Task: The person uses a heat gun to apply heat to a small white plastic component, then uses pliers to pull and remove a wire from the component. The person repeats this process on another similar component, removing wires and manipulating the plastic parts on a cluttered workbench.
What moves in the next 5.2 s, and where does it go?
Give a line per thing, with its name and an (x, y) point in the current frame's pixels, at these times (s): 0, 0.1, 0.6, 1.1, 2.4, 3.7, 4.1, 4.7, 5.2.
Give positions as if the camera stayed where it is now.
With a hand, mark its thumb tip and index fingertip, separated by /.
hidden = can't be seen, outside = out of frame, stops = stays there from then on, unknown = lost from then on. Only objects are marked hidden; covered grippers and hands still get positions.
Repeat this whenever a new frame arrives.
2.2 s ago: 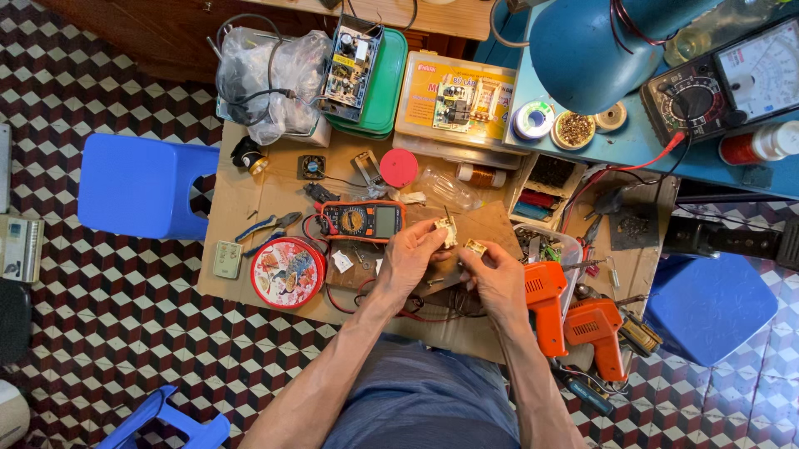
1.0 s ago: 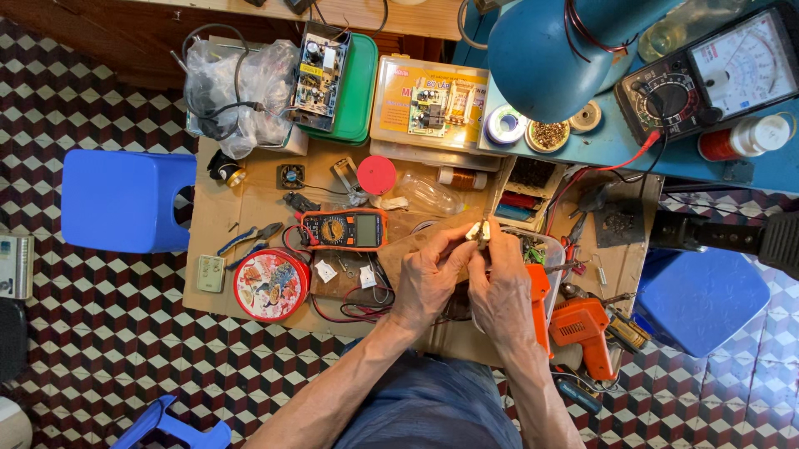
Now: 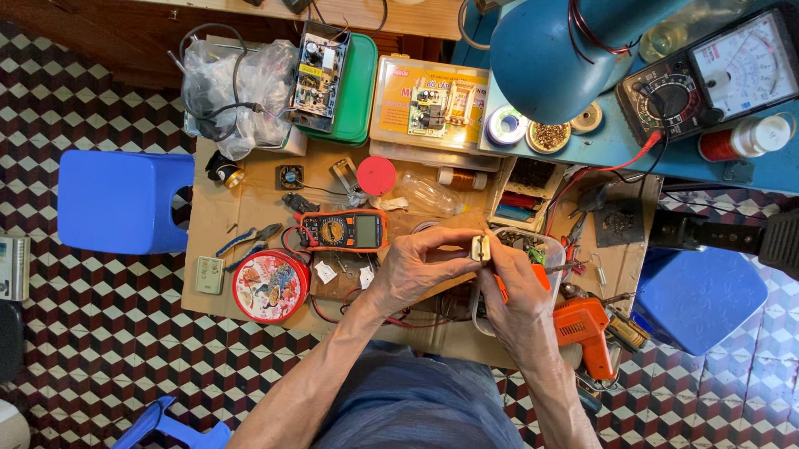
cream plastic plug half with metal prongs: (477, 248) (474, 247) (481, 250) (482, 250) (485, 275) (448, 259) (405, 253) (368, 261) (367, 296)
cream plastic plug cover half: (486, 248) (483, 247) (488, 250) (491, 248) (486, 281) (452, 268) (450, 266) (430, 270) (430, 270)
left hand: (470, 265)/(478, 234) (470, 263)/(477, 231) (476, 268)/(483, 239) (485, 268)/(481, 235) (477, 286)/(480, 265) (434, 268)/(442, 250) (390, 253)/(403, 241) (360, 253)/(368, 249) (358, 294)/(357, 278)
right hand: (481, 272)/(488, 229) (479, 275)/(488, 228) (482, 272)/(493, 232) (490, 261)/(492, 233) (477, 285)/(475, 257) (458, 263)/(455, 253) (441, 266)/(460, 261) (570, 371)/(576, 363) (606, 343)/(598, 339)

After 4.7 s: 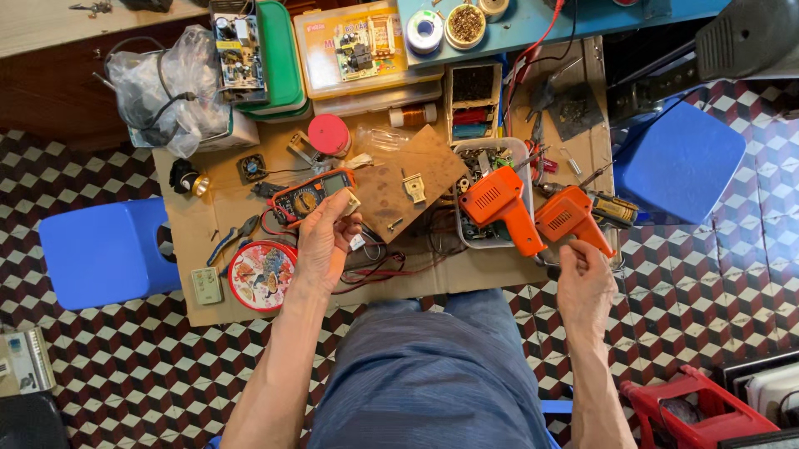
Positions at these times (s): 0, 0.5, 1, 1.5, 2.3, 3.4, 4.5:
cream plastic plug half with metal prongs: (350, 202) (359, 236) (422, 273) (426, 272) (441, 251) (406, 94) (380, 173)
orange soldering gun: (497, 201) (497, 201) (490, 204) (490, 195) (531, 160) (538, 159) (538, 159)
green utility knife: hidden hidden hidden hidden (502, 219) (501, 194) (459, 196)
brown wooden block: (406, 185) (406, 185) (406, 185) (406, 185) (406, 185) (406, 185) (389, 189)
left hand: (339, 195)/(347, 193) (349, 233)/(345, 223) (417, 275)/(412, 263) (419, 275)/(415, 262) (440, 260)/(432, 240) (401, 89)/(402, 83) (373, 167)/(370, 163)
right hand: (566, 250)/(571, 244) (591, 218)/(585, 221) (506, 234)/(523, 221) (502, 220)/(520, 203) (523, 184)/(553, 175) (516, 165)/(505, 151) (434, 187)/(443, 187)

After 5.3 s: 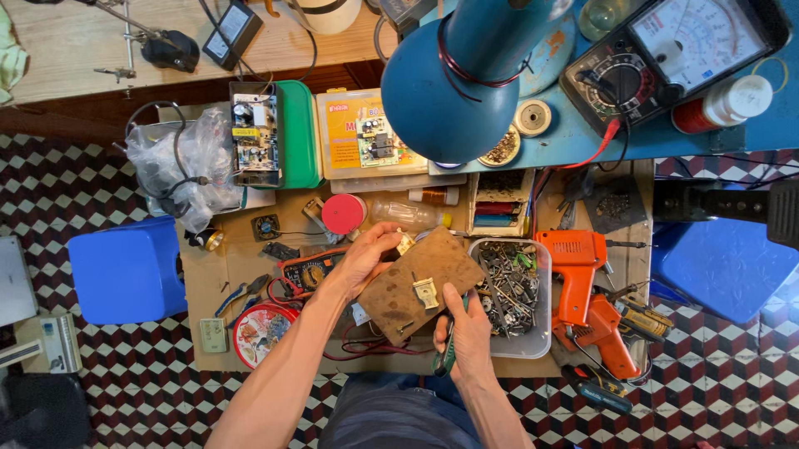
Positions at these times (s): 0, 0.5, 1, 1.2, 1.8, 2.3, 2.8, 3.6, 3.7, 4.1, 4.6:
cream plastic plug half with metal prongs: (404, 243) (426, 256) (426, 261) stops
green utility knife: (449, 339) (502, 348) (482, 340) (479, 356) (497, 312) (504, 309) (480, 297) (473, 290) stops
left hand: (399, 235)/(406, 229) (421, 248)/(421, 237) (417, 259)/(412, 236) (431, 289)/(413, 245) (431, 277)/(425, 243) (429, 279)/(426, 255) (436, 275)/(420, 258) (435, 270)/(427, 256) (434, 272)/(425, 255) stops
right hand: (451, 288)/(447, 280) (492, 319)/(496, 296) (481, 301)/(466, 288) (473, 318)/(464, 301) (493, 321)/(488, 308) (513, 313)/(501, 289) (484, 304)/(482, 271) (476, 294)/(473, 264) (477, 294)/(475, 265) (478, 298)/(474, 267) (471, 297)/(469, 269)

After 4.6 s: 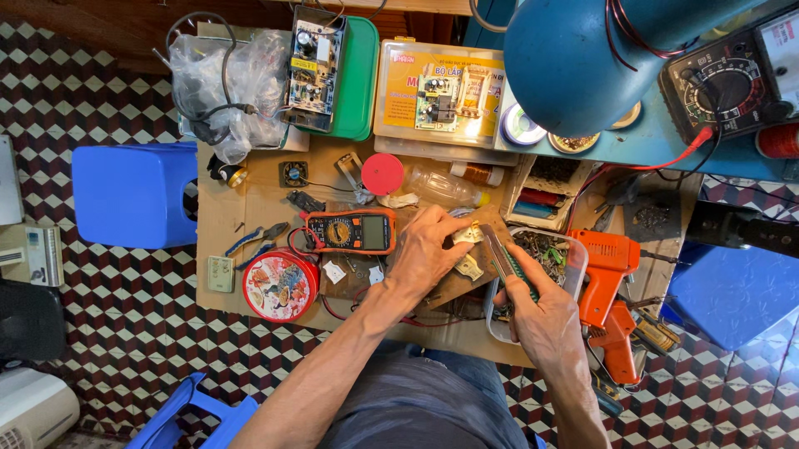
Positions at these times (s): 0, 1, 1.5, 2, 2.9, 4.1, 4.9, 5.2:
cream plastic plug half with metal prongs: (468, 234) (472, 230) (476, 231) (482, 229) (484, 202) (488, 196) stops
green utility knife: (509, 267) (506, 252) (540, 275) (531, 268) (502, 236) (497, 228) stops
left hand: (468, 246)/(469, 219) (466, 240)/(474, 215) (467, 240)/(481, 205) (478, 220)/(470, 211) (485, 204)/(490, 187) stops
right hand: (511, 275)/(511, 247) (514, 256)/(509, 234) (544, 290)/(552, 268) (527, 269)/(529, 249) (509, 249)/(503, 225) (501, 241)/(498, 211) (500, 234)/(499, 228) (502, 229)/(499, 235)

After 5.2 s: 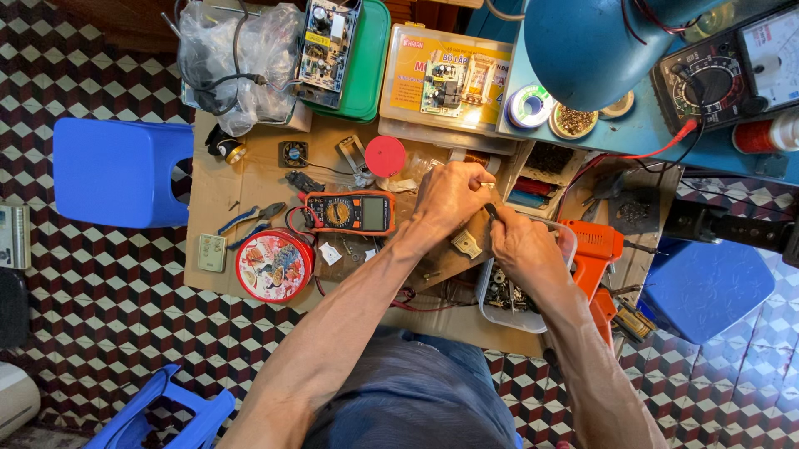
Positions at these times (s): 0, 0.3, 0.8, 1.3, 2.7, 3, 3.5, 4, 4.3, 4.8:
green utility knife: (492, 215) (493, 212) (493, 215) (492, 213) (515, 275) (517, 283) (506, 280) (501, 294) (500, 279) (497, 269)
right hand: (500, 220)/(496, 227) (497, 220)/(492, 223) (501, 222)/(495, 216) (497, 223)/(496, 219) (498, 216)/(490, 224) (501, 220)/(490, 232) (493, 221)/(483, 234) (491, 226)/(493, 207) (493, 228)/(479, 233) (492, 224)/(476, 229)

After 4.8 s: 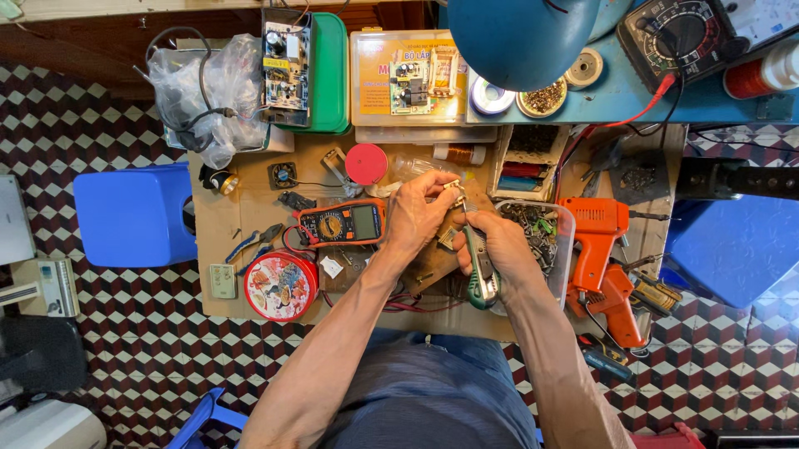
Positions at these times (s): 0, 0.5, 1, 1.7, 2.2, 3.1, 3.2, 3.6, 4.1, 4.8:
cream plastic plug half with metal prongs: (454, 192) (453, 194) (412, 205) (429, 213) (447, 207) (456, 220) (458, 221) (458, 225) (463, 227) (467, 227)
cream plastic plug cover half: (448, 238) (448, 238) (448, 238) (457, 218) (455, 208) (466, 220) (468, 221) (467, 225) (470, 229) (472, 231)
green utility knife: (478, 259) (488, 258) (524, 247) (531, 290) (531, 290) hidden hidden hidden hidden hidden
left hand: (456, 190)/(453, 175) (454, 192)/(452, 179) (403, 202)/(405, 191) (420, 223)/(427, 208) (435, 220)/(440, 208) (441, 238)/(449, 199) (441, 241)/(450, 202) (441, 243)/(450, 203) (447, 248)/(459, 218) (470, 235)/(468, 208)
right hand: (472, 215)/(458, 222) (479, 210)/(463, 211) (520, 249)/(535, 227) (453, 232)/(459, 217) (448, 224)/(451, 199) (460, 243)/(467, 206) (463, 245)/(470, 206) (462, 249)/(469, 212) (463, 249)/(474, 214) (488, 230)/(484, 218)

